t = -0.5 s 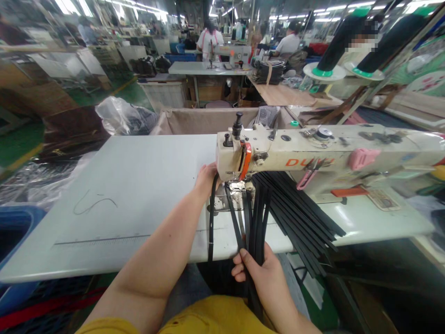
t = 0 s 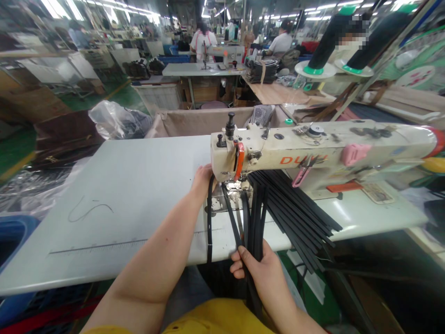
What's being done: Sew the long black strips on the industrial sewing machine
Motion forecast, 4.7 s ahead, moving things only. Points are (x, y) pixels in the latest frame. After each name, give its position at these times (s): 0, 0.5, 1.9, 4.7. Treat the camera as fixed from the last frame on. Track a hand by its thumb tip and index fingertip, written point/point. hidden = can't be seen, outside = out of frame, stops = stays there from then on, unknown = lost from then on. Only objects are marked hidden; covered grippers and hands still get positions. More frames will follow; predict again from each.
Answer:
bunch of long black strips: (254, 241) (256, 243) (261, 253) (256, 256)
chain of joined black strips: (209, 217) (214, 218) (220, 218) (216, 214)
left hand: (219, 175)/(222, 165) (221, 195)/(222, 173) (221, 192)/(222, 173) (222, 198)/(224, 172)
right hand: (233, 239)/(243, 243) (239, 242)/(243, 247) (252, 267)/(246, 269) (247, 274)/(243, 276)

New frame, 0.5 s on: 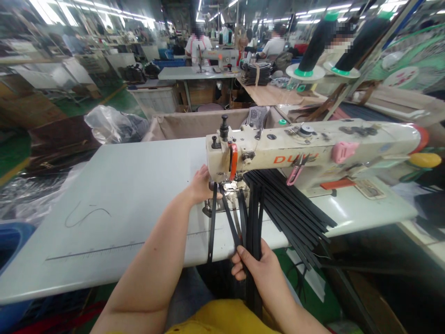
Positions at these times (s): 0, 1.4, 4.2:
bunch of long black strips: (252, 241) (258, 251) (253, 254)
right hand: (236, 241)/(240, 246) (250, 265)/(244, 267) (245, 271)/(241, 275)

